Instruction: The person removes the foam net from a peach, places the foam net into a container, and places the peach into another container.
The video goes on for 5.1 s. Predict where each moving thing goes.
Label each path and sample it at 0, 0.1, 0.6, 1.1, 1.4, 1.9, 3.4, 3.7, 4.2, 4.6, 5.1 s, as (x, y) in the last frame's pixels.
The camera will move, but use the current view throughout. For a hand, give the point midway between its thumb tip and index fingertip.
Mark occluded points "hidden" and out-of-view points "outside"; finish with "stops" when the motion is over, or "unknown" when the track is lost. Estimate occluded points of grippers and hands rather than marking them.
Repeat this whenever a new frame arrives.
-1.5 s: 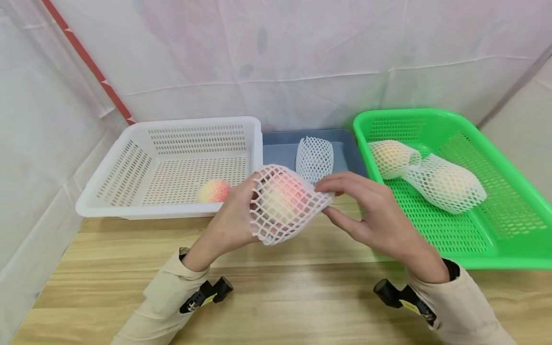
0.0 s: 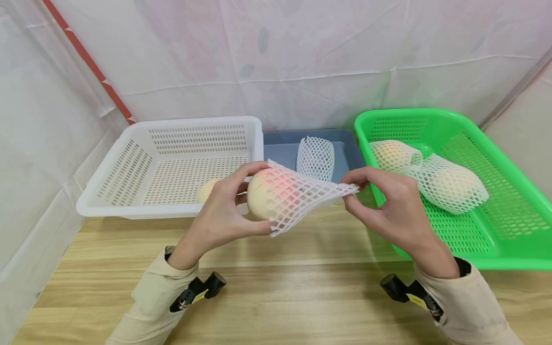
pink and yellow peach: (272, 195) (270, 194) (263, 191) (256, 187) (230, 172) (212, 167) (201, 174) (197, 178) (177, 177) stops
white foam net: (300, 196) (302, 195) (309, 191) (317, 184) (321, 138) (283, 150) (278, 154) stops
left hand: (282, 198) (282, 197) (279, 193) (270, 188) (242, 173) (223, 166) (214, 174) (208, 178) (187, 179) (184, 178) (183, 179)
right hand: (357, 190) (357, 189) (362, 186) (367, 174) (340, 164) (291, 171) (269, 187) stops

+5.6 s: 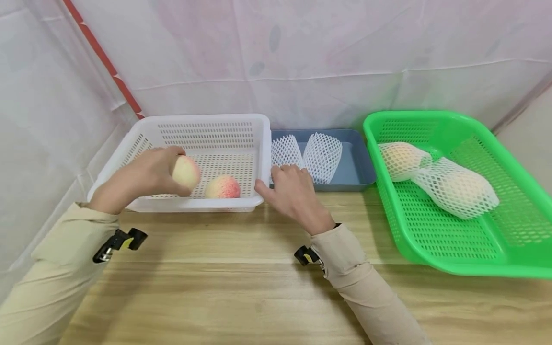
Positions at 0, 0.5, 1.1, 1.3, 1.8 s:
pink and yellow peach: (184, 172) (192, 158) (184, 184) (181, 187) (177, 189)
left hand: (192, 176) (198, 161) (195, 186) (195, 190) (203, 180)

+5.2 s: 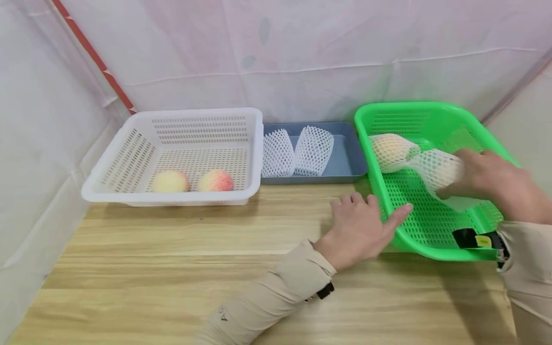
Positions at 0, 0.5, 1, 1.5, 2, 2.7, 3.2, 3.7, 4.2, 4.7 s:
pale yellow peach: (448, 177) (419, 159) (354, 188) (318, 209) (318, 215) (327, 214) (327, 214) (327, 214) (319, 213) (322, 199)
white foam net: (441, 175) (407, 157) (343, 186) (310, 210) (310, 214) (320, 214) (320, 214) (320, 214) (310, 212) (316, 199)
left hand: (399, 208) (340, 184) (297, 198) (286, 212) (284, 211) (288, 213) (288, 213) (288, 212) (292, 215) (300, 205)
right hand: (461, 177) (428, 161) (361, 189) (327, 212) (326, 216) (333, 216) (336, 214) (342, 215) (333, 214) (334, 201)

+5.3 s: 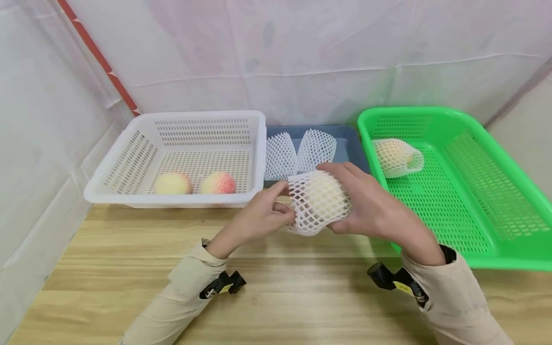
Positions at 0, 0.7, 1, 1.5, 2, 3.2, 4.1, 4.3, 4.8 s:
pale yellow peach: (326, 197) (307, 198) (306, 199) (306, 199) (299, 194) (285, 184) (282, 181) stops
white foam net: (317, 202) (304, 204) (304, 205) (304, 206) (299, 200) (293, 190) stops
left hand: (308, 202) (309, 204) (309, 206) (312, 208) (306, 198) (291, 186) stops
right hand: (334, 198) (317, 203) (315, 204) (315, 206) (312, 197) (337, 187) stops

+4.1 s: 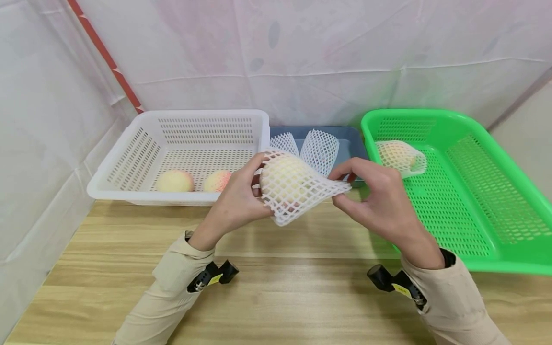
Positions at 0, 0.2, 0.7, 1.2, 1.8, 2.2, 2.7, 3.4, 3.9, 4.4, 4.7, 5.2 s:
pale yellow peach: (285, 181) (284, 181) (283, 180) (283, 180) (279, 178) (278, 177) (276, 175) (271, 173) (271, 173) (263, 168) stops
white foam net: (297, 188) (297, 188) (296, 187) (295, 187) (297, 186) (299, 186) (301, 185) (306, 183) (309, 182) (315, 176) (317, 175) (320, 170)
left hand: (292, 184) (291, 184) (291, 184) (290, 183) (288, 179) (284, 176) (283, 176) (282, 173) (283, 173) (278, 168) (277, 166) (273, 164)
right hand: (346, 187) (345, 188) (342, 190) (340, 190) (343, 189) (346, 186) (348, 185) (353, 181) (356, 180) (361, 176) (365, 174) (370, 170)

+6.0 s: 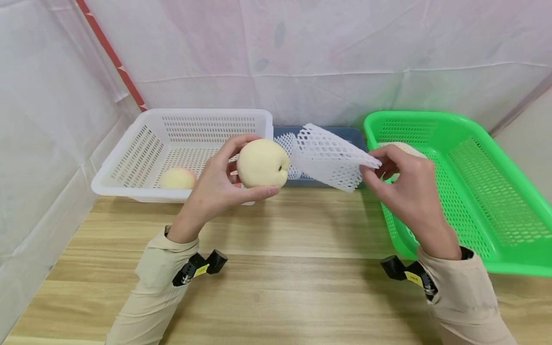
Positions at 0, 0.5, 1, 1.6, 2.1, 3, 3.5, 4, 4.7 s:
pale yellow peach: (263, 165) (263, 166) (261, 164) (250, 160) (225, 158) (152, 155) (144, 161) (141, 172) (148, 177)
white foam net: (332, 158) (358, 147) (353, 147) (345, 148) stops
left hand: (276, 164) (276, 165) (273, 164) (261, 159) (236, 157) (161, 154) (152, 160) (147, 170) (150, 172)
right hand: (378, 164) (387, 160) (350, 167) (343, 170) (305, 170) (273, 173) stops

